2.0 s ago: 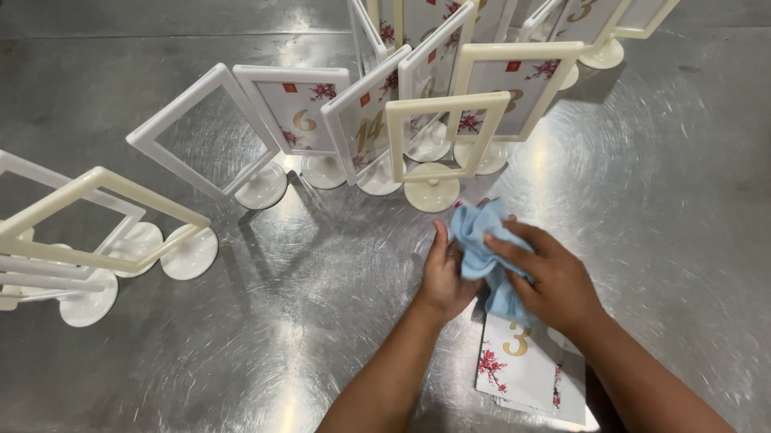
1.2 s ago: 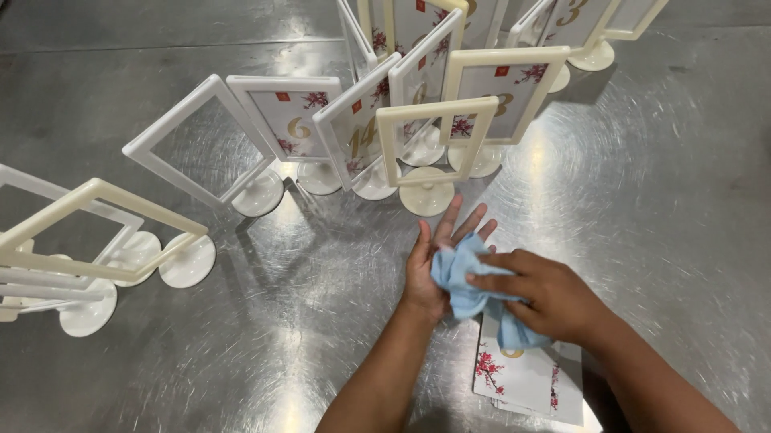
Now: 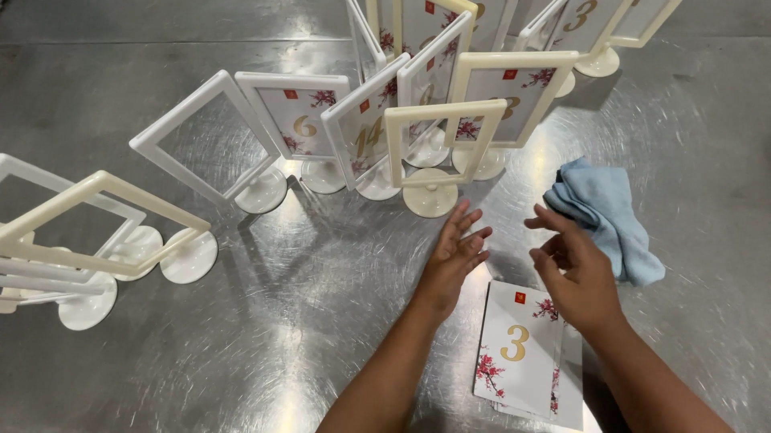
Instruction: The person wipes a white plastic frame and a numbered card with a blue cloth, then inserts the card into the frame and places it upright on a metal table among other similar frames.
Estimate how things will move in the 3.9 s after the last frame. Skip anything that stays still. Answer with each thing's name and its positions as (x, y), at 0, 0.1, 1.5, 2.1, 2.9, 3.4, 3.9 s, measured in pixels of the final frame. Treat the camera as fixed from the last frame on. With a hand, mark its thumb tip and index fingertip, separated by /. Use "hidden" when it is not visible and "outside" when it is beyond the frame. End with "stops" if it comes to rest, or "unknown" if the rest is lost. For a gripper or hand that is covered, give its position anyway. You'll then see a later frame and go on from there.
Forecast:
blue cloth: (605, 219) (605, 219) (508, 221) (525, 237) (500, 239) (474, 242) (464, 260)
clear plastic sheet: (496, 223) (504, 226) (484, 236) (489, 243) hidden hidden hidden
left hand: (478, 235)/(465, 202) (473, 239)/(473, 204) (449, 231)/(496, 221) (470, 247)/(505, 229) (446, 235)/(495, 217) (427, 228)/(482, 210) (421, 226)/(468, 203)
right hand: (533, 256)/(537, 208) (517, 269)/(517, 218) (532, 256)/(507, 218) (549, 262)/(529, 218) (526, 264)/(505, 225) (495, 280)/(480, 235) (492, 283)/(469, 254)

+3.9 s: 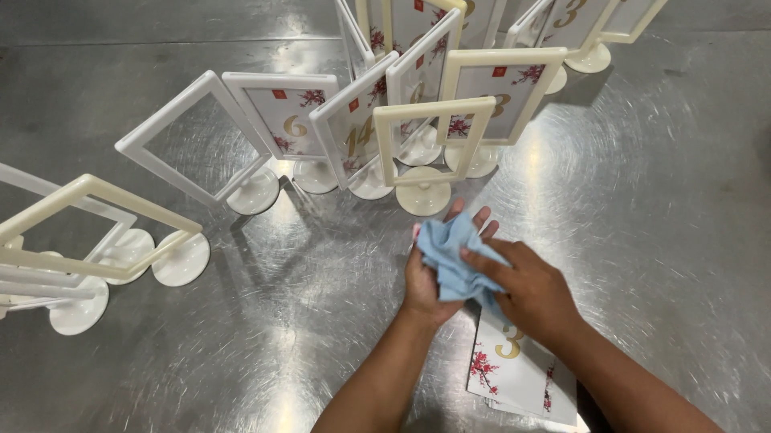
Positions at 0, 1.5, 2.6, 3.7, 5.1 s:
blue cloth: (458, 259) (502, 234) (508, 225) (556, 216) (556, 216)
clear plastic sheet: hidden (465, 248) (480, 246) (504, 250) (598, 190)
cream plastic stand frame: (429, 147) (429, 147) (429, 147) (429, 147) (415, 193)
left hand: (414, 225)/(462, 202) (430, 228)/(491, 214) (445, 241)/(495, 224) (483, 251)/(498, 234) (363, 216)/(368, 203)
right hand: (486, 281)/(463, 252) (527, 261)/(505, 224) (528, 258)/(513, 216) (516, 247)/(509, 234) (597, 198)/(608, 189)

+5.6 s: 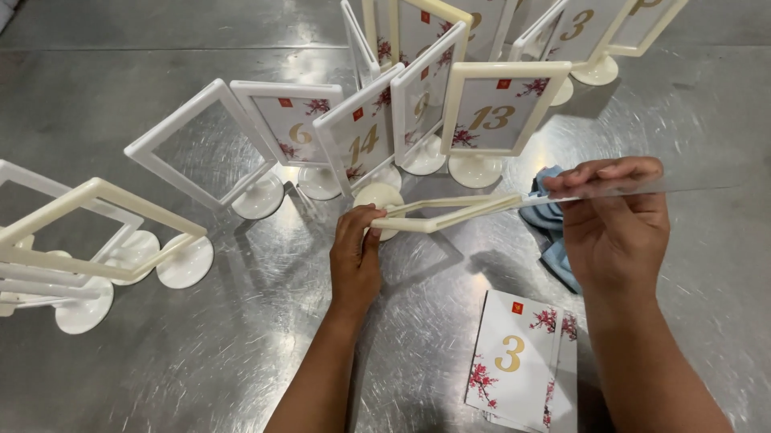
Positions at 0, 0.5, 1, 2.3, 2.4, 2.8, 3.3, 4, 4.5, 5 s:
clear plastic sheet: (626, 191) (612, 204) (565, 196) (526, 206) (513, 215) (486, 223) (447, 222) (444, 172) hidden hidden
cream plastic stand frame: (434, 215) (442, 217) (446, 218) (461, 222) (460, 231) (469, 236) (447, 227) (445, 177) (447, 154) (447, 154)
left hand: (378, 225)/(385, 212) (385, 227)/(391, 214) (388, 228)/(395, 215) (403, 241)/(409, 230) (407, 244)/(411, 231) (417, 243)/(420, 241) (416, 244)/(416, 241) (412, 227)/(394, 198) (445, 253)/(430, 212) (494, 319)/(489, 297)
right hand: (598, 181)/(608, 187) (604, 191)/(612, 191) (586, 198)/(575, 199) (589, 202)/(586, 200) (587, 206)/(583, 202) (533, 233)/(545, 203) (473, 238)/(474, 231) (478, 218)/(489, 188) (493, 243)/(492, 214) (522, 318)/(531, 304)

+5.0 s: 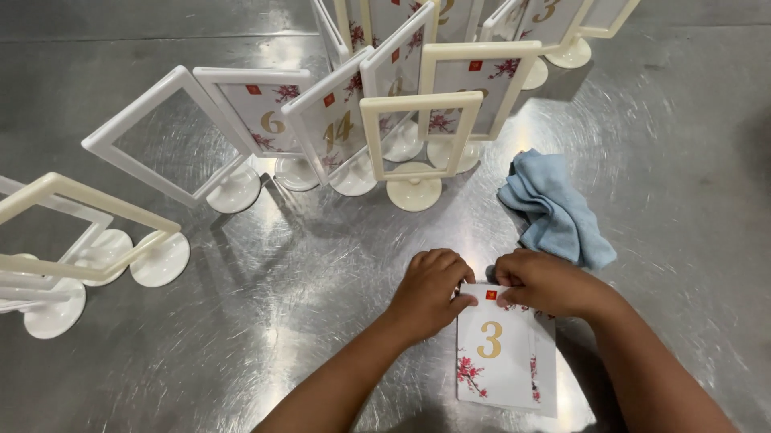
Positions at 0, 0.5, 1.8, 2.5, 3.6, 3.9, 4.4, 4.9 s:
blue cloth: (554, 209) (554, 209) (417, 245) (443, 230) (431, 249) (445, 241) stops
number 3 floral card: (493, 342) (491, 316) (434, 244) (449, 264) (426, 243) (412, 238) (409, 235) (420, 239)
left hand: (475, 305)/(470, 283) (470, 269)/(489, 268) (410, 247)/(446, 237) (406, 248)/(463, 244) (387, 233)/(444, 223) (376, 229)/(430, 215) (370, 228)/(422, 214) (381, 232)/(429, 221)
right hand: (502, 302)/(510, 288) (513, 258)/(502, 251) (428, 297)/(416, 246) (470, 262)/(449, 221) (461, 279)/(435, 250) (475, 269)/(451, 240) (481, 276)/(449, 249) (481, 270)/(452, 242)

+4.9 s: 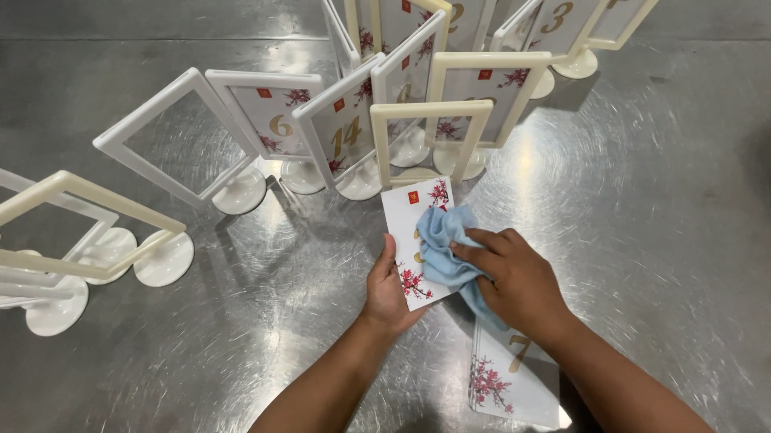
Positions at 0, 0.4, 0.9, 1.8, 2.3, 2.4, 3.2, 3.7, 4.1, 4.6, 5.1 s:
blue cloth: (451, 250) (460, 239) (467, 229) (448, 251) (449, 262) (433, 308) (458, 238) (507, 202) (549, 211) stops
number 3 floral card: (424, 243) (444, 257) (451, 259) (425, 245) (416, 237) (418, 237) (443, 253) (444, 250) (444, 241) (432, 232) (430, 231)
left hand: (384, 235)/(432, 225) (402, 243)/(452, 239) (400, 254)/(457, 243) (391, 235)/(440, 226) (380, 230)/(427, 219) (381, 231)/(431, 226) (397, 241)/(453, 235) (430, 251)/(458, 244) (432, 247)/(440, 237) (423, 240)/(430, 230) (421, 239)/(428, 230)
right hand: (484, 276)/(455, 247) (487, 267)/(465, 233) (490, 257)/(474, 219) (475, 281)/(447, 256) (480, 286)/(450, 264) (467, 313)/(433, 305) (485, 266)/(462, 237) (528, 232)/(514, 196) (495, 230)/(494, 221) (479, 268)/(486, 269) (485, 267)/(485, 264)

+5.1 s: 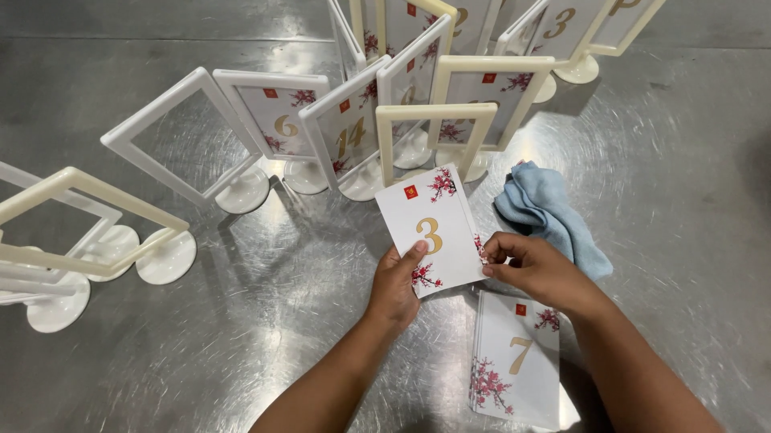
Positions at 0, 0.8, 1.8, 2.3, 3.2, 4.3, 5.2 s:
blue cloth: (548, 216) (548, 216) (528, 209) (474, 248) (448, 258) (440, 259) (438, 265)
number 3 floral card: (430, 233) (432, 234) (413, 249) (416, 249) (413, 249) (441, 265) (445, 265)
left hand: (421, 241)/(428, 233) (424, 244)/(429, 234) (388, 243)/(425, 214) (387, 244)/(428, 223) (380, 238)/(431, 219) (391, 240)/(450, 234) (390, 241)/(445, 237)
right hand: (484, 270)/(484, 267) (480, 258)/(486, 263) (523, 221)/(549, 189) (490, 256)/(480, 207) (469, 285)/(449, 251) (469, 281)/(442, 246) (464, 287)/(441, 258)

